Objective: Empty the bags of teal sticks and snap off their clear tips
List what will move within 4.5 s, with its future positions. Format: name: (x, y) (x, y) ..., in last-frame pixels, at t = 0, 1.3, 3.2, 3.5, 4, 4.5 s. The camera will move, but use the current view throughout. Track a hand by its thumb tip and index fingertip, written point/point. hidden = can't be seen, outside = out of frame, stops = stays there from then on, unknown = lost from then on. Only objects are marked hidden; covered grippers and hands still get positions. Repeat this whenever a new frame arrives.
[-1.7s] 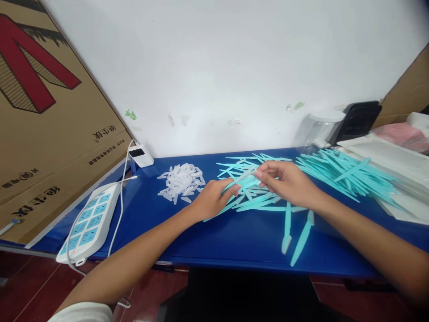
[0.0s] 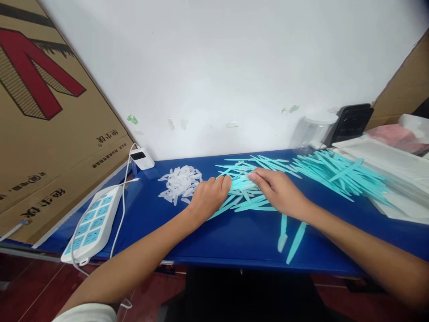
bunch of teal sticks: (237, 182) (229, 171) (233, 170) (231, 171) (231, 170) (223, 167)
left hand: (217, 184)/(223, 189) (215, 181)/(217, 180) (235, 180)/(228, 190) (232, 178)/(235, 189) (233, 179)/(236, 189) (231, 174)/(232, 184)
right hand: (248, 175)/(263, 188) (252, 169)/(254, 177) (248, 170)/(251, 183) (251, 169)/(247, 174) (261, 160)/(261, 170) (254, 167)/(256, 178)

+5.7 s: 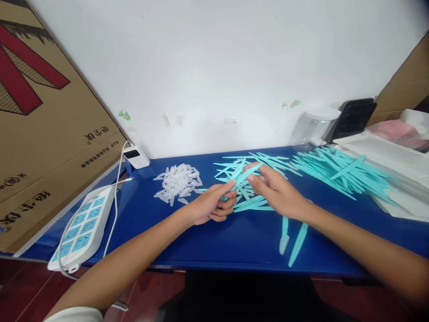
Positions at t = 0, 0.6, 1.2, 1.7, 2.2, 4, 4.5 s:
bunch of teal sticks: (239, 176) (235, 174) (217, 167) (187, 151) (158, 144) (247, 137) hidden
left hand: (237, 180)/(226, 198) (236, 180)/(236, 196) (223, 170)/(225, 178) (183, 143)/(191, 165) (166, 141)/(167, 161) (206, 158)/(214, 166) (226, 178)/(225, 182)
right hand: (247, 178)/(244, 178) (246, 174)/(252, 180) (289, 149)/(298, 152) (228, 179)/(238, 187) (179, 174)/(180, 177) (237, 140)/(244, 151) unknown

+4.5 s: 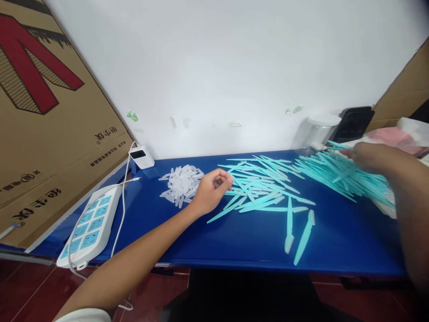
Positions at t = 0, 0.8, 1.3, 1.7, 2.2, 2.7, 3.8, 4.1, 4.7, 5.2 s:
teal stick with clear tip: (290, 224) (290, 224) (283, 219) (272, 202) (259, 197) (278, 160) (243, 179) (239, 180) hidden hidden
teal stick with clear tip: (305, 237) (305, 237) (290, 228) (279, 211) (283, 209) (283, 209) (283, 209) (283, 209) hidden hidden
left hand: (234, 179)/(232, 183) (244, 201)/(235, 202) (241, 198)/(234, 201) (242, 190)/(237, 196) (248, 195)/(245, 188) (229, 174)/(231, 172) (242, 191)/(237, 194) (245, 188)/(229, 197) (266, 227)/(243, 215) (250, 211)/(238, 213)

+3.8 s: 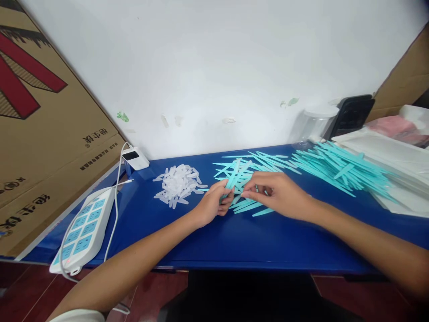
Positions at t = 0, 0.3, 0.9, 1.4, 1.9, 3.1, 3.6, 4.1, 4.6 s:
bunch of teal sticks: hidden hidden (247, 207) (247, 201) (245, 192) (237, 184) (234, 179) (221, 169) (207, 158)
left hand: (234, 190)/(230, 193) (237, 187)/(221, 197) (259, 227)/(237, 215) (244, 210)/(232, 213) (237, 203)/(232, 206) (239, 187)/(237, 201) (237, 182)/(236, 197) (222, 172)/(223, 186) (211, 162)/(206, 180)
right hand: (245, 194)/(245, 194) (282, 213)/(265, 192) (257, 213)/(255, 212) (254, 208)/(251, 205) (263, 194)/(270, 195) (251, 178)/(254, 182) (253, 175)/(257, 178) (291, 136)/(294, 143) (218, 182)/(220, 185)

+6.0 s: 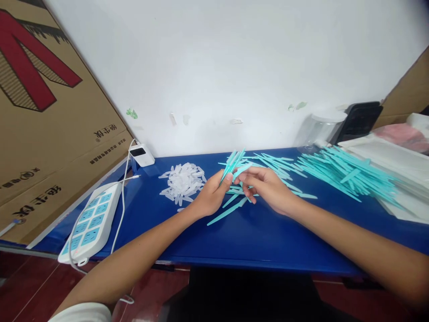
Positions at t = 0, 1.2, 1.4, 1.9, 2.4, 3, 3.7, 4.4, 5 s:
left hand: (234, 174)/(235, 184) (230, 171)/(225, 180) (231, 173)/(228, 177) (229, 171)/(228, 185) (232, 174)/(228, 184) (230, 174)/(229, 185) (236, 179)/(232, 187) (233, 176)/(232, 191) (235, 175)/(233, 184)
right hand: (237, 176)/(237, 182) (241, 165)/(244, 175) (237, 171)/(241, 179) (238, 177)/(239, 170) (236, 178)/(239, 186) (251, 158)/(253, 165) (237, 178)/(239, 178) (237, 178)/(239, 187) (241, 171)/(245, 177)

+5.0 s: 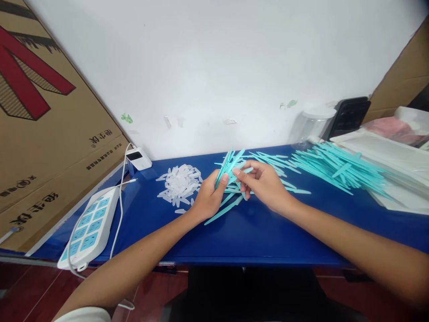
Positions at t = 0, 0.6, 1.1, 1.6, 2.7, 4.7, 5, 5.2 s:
bunch of teal sticks: (229, 168) (226, 166) (196, 152) hidden (223, 168) hidden hidden hidden
left hand: (228, 174)/(228, 183) (228, 171)/(221, 182) (197, 154)/(200, 165) unknown
right hand: (233, 171)/(238, 176) (235, 166)/(242, 171) (242, 169)/(249, 172) (230, 170)/(226, 170) (242, 157)/(242, 162) unknown

